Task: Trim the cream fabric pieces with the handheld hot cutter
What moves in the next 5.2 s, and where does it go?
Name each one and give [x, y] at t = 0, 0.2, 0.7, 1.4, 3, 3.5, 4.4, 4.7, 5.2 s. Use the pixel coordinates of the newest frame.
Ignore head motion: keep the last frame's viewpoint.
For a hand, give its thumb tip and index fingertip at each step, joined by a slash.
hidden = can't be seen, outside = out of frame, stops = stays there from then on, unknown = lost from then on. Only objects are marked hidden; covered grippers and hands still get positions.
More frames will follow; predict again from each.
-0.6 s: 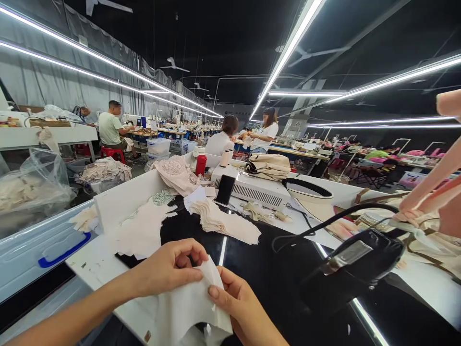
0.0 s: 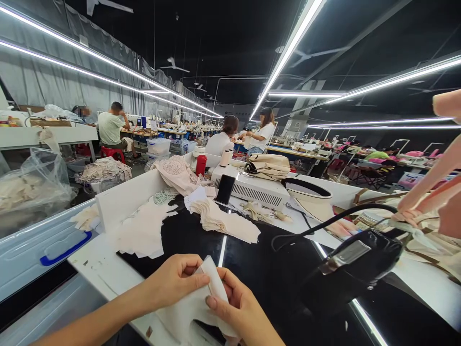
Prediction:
cream fabric piece: [197, 304] [192, 305] [192, 303] [208, 266] [202, 269] stops
black handheld hot cutter: [353, 266] [353, 266] [353, 266] [353, 266] hidden [332, 273] [303, 270] stops
left hand: [215, 277]/[205, 284] [212, 271]/[197, 282] [214, 265]/[199, 278] [218, 261]/[216, 260] [223, 312]/[229, 302] [230, 311]/[226, 323] [233, 312]/[232, 319] [233, 304]/[232, 310] [229, 299]/[233, 309]
right hand: [205, 297]/[202, 280] [202, 310]/[199, 307] [200, 321]/[203, 332] [222, 268]/[218, 275] unknown

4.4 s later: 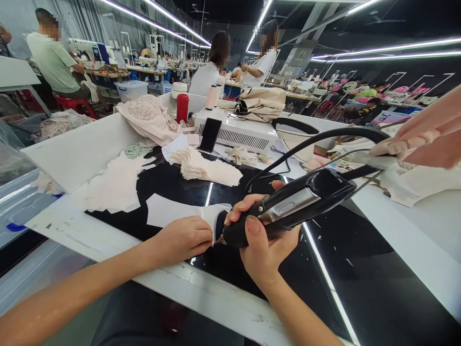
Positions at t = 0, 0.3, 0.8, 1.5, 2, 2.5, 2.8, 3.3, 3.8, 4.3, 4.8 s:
cream fabric piece: [184, 213] [184, 212] [184, 212] [182, 211] [181, 212] [182, 212] [182, 212] [181, 212] [184, 230] [174, 229] [172, 227]
black handheld hot cutter: [290, 207] [290, 207] [289, 207] [287, 204] [291, 200] [286, 202] [282, 201] [279, 200] [327, 193] [322, 207] [315, 209]
left hand: [212, 242]/[211, 247] [212, 236]/[211, 240] [209, 233]/[212, 240] [206, 241]/[209, 243] [206, 242]/[210, 244] [207, 243]/[212, 244] [206, 242]/[211, 245] [206, 242]/[212, 238] [201, 265]/[205, 264] [227, 251]/[234, 250] [218, 250]/[228, 245]
right hand: [246, 211]/[273, 187] [245, 212]/[274, 187] [247, 212]/[273, 187] [244, 211]/[271, 187] [247, 205]/[274, 182] [243, 207]/[270, 184] [239, 205]/[266, 185] [238, 204]/[261, 188] [280, 194]/[302, 183] [279, 205]/[301, 202] [271, 207]/[296, 203]

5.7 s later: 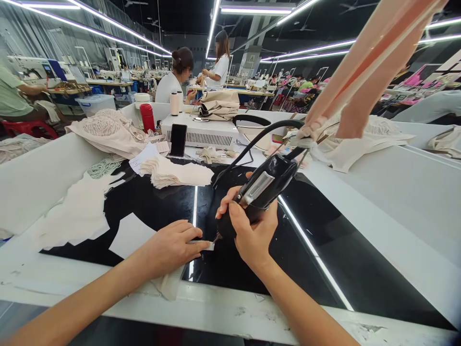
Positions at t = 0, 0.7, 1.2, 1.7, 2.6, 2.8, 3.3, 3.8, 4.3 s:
black handheld hot cutter: [256, 194] [263, 201] [265, 200] [264, 200] [256, 191] [253, 192] [251, 201] [259, 201] [265, 210]
left hand: [199, 250]/[209, 246] [195, 251]/[203, 244] [188, 251]/[193, 254] [183, 251]/[198, 251] [183, 250]/[198, 251] [184, 251]/[198, 252] [183, 250]/[199, 250] [183, 250]/[197, 250] [165, 262]/[188, 254]
right hand: [227, 200]/[243, 194] [228, 209]/[247, 197] [228, 210]/[249, 189] [227, 209]/[249, 187] [223, 200]/[242, 183] [222, 200]/[240, 189] [216, 210]/[237, 187] [224, 208]/[245, 184] [222, 217]/[249, 193]

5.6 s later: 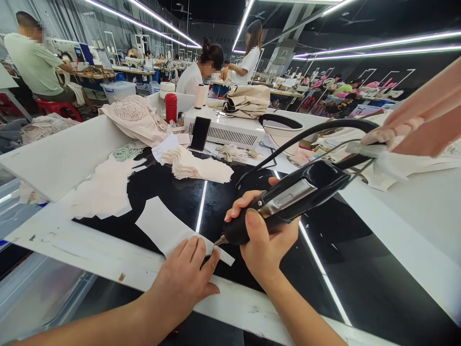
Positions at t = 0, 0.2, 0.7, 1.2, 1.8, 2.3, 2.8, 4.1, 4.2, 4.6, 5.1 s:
cream fabric piece: [175, 235] [175, 235] [176, 233] [178, 230] [177, 228] [177, 227] [184, 231] [180, 237] [180, 241] [179, 239] [178, 237]
black handheld hot cutter: [287, 199] [277, 196] [269, 193] [273, 194] [261, 184] [261, 180] [313, 207] [289, 216] [287, 218] [297, 216] [300, 214]
left hand: [217, 288]/[216, 250] [218, 289]/[216, 251] [213, 288]/[215, 253] [206, 281]/[210, 250] [207, 280]/[209, 250] [187, 249]/[198, 247] [179, 242]/[196, 236] [209, 255]/[207, 267] [216, 265]/[214, 272] [206, 262]/[213, 259] [202, 259]/[212, 255]
right hand: [243, 204]/[270, 184] [238, 202]/[262, 185] [231, 199]/[252, 187] [232, 200]/[255, 182] [223, 191]/[245, 173] [225, 188]/[245, 177] [262, 215]/[283, 188] [253, 219]/[273, 195] stops

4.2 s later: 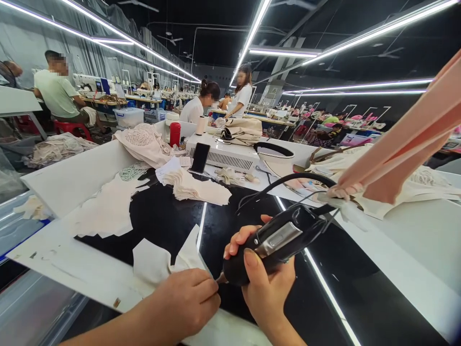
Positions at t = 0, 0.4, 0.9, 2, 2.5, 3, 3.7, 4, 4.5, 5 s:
cream fabric piece: [176, 264] [176, 262] [175, 260] [174, 259] [174, 262] [173, 260] [174, 261] [179, 271] [177, 282] [177, 285]
black handheld hot cutter: [274, 242] [281, 240] [284, 238] [267, 219] [264, 221] [263, 216] [249, 209] [252, 212] stops
left hand: [212, 293]/[211, 301] [203, 289]/[210, 286] [198, 285]/[209, 282] [199, 285]/[209, 281] [197, 292]/[205, 275] [195, 289]/[200, 273] [195, 290]/[201, 271] [200, 306]/[203, 272] [189, 251]/[196, 252] [185, 269]/[194, 257]
right hand: [245, 241]/[262, 219] [243, 244]/[262, 220] [243, 244]/[263, 220] [233, 224]/[251, 206] [229, 226]/[248, 207] [228, 221]/[249, 204] [219, 212]/[239, 198] [219, 217]/[239, 201] [219, 218]/[238, 208] [219, 220]/[238, 207]

